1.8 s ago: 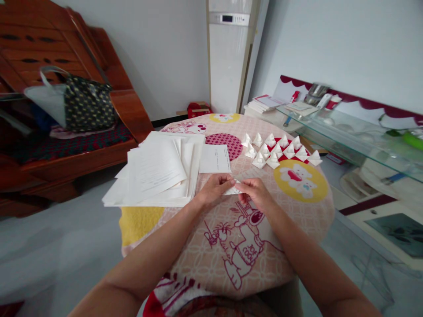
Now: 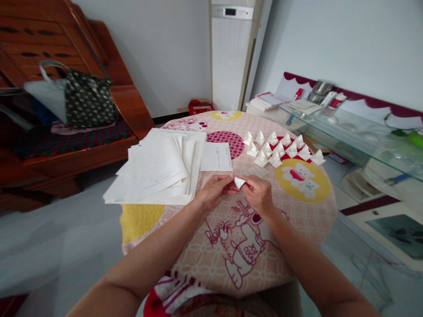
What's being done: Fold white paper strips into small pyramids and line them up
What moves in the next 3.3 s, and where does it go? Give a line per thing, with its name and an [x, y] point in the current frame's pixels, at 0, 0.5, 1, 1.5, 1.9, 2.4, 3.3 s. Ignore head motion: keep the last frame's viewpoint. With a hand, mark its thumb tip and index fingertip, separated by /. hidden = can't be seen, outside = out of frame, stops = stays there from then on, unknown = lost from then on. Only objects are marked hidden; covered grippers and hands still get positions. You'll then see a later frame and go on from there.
left hand: [238, 174]/[238, 185] [240, 179]/[239, 184] [238, 179]/[236, 186] [241, 184]/[231, 193] [242, 187]/[239, 186] [241, 186]/[238, 182] [244, 187]/[237, 188]
right hand: [244, 183]/[234, 180] [244, 182]/[236, 181] [241, 181]/[239, 181] [239, 183]/[241, 189] [241, 180]/[241, 185] [236, 183]/[239, 188] [235, 190]/[240, 196]

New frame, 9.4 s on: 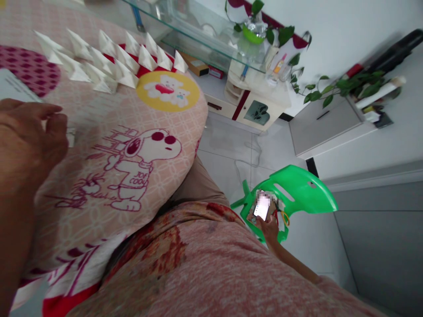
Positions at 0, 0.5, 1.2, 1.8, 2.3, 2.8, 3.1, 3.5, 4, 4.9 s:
small folded white paper: hidden hidden [60, 132] [59, 141] [64, 143] [75, 144] [72, 143] [74, 146] [77, 146] [82, 146]
right hand: [259, 215]/[264, 217] [253, 212]/[265, 209] [231, 185]/[231, 177] [82, 145]/[45, 142] [84, 157]/[65, 157] [87, 150]/[94, 151] [79, 149]/[94, 152] [76, 140]/[93, 147] [85, 138]/[91, 142] [87, 138]/[91, 140]

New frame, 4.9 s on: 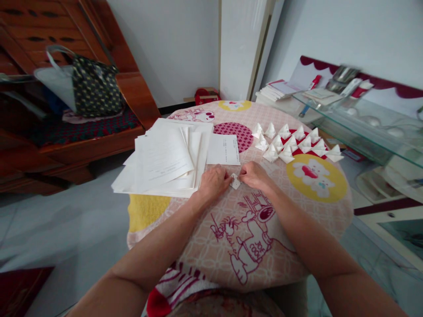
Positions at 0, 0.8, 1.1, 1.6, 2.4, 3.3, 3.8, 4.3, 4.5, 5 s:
small folded white paper: [235, 181] [237, 175] [237, 175] [237, 175] [240, 174] [239, 173] [243, 172] [239, 178] stops
left hand: [229, 177]/[227, 179] [236, 169]/[229, 175] [237, 170]/[229, 175] [238, 171]/[232, 176] [238, 174]/[235, 180] [239, 170]/[233, 171] [238, 174]/[238, 171] [233, 181]/[234, 184] [233, 185]/[234, 188] [234, 187]/[236, 189]
right hand: [241, 178]/[241, 180] [242, 168]/[244, 175] [240, 171]/[242, 176] [237, 172]/[239, 177] [240, 171]/[242, 176] [237, 174]/[237, 174] [242, 175]/[247, 181] [243, 183]/[241, 186] [244, 187]/[243, 191] [244, 188]/[245, 193]

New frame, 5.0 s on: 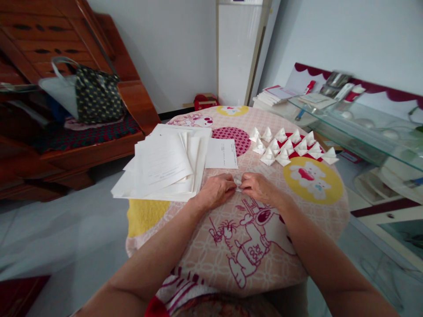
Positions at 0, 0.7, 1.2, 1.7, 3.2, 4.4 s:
left hand: [232, 190]/[235, 193] [232, 182]/[230, 189] [232, 183]/[228, 188] [232, 183]/[226, 186] [237, 182]/[228, 186] [237, 184]/[227, 186]
right hand: [242, 191]/[243, 196] [242, 184]/[243, 188] [241, 184]/[246, 186] [242, 184]/[246, 187] [243, 186]/[246, 187] [244, 180]/[247, 184]

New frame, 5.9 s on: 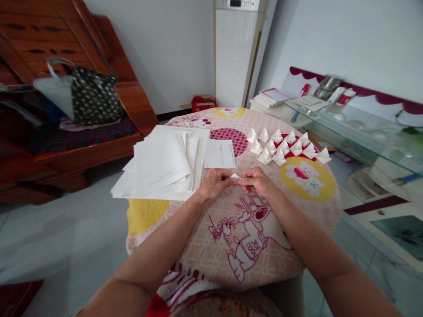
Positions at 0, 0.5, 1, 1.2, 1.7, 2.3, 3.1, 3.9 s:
left hand: [239, 180]/[231, 187] [239, 177]/[230, 186] [235, 176]/[227, 185] [237, 177]/[230, 185] [237, 175]/[226, 183] [235, 172]/[229, 184] [234, 172]/[231, 173] [232, 178]/[229, 177]
right hand: [238, 182]/[243, 186] [240, 182]/[244, 187] [236, 182]/[241, 189] [237, 182]/[242, 189] [238, 179]/[242, 186] [238, 178]/[242, 184] [238, 178]/[234, 176] [238, 178]/[240, 176]

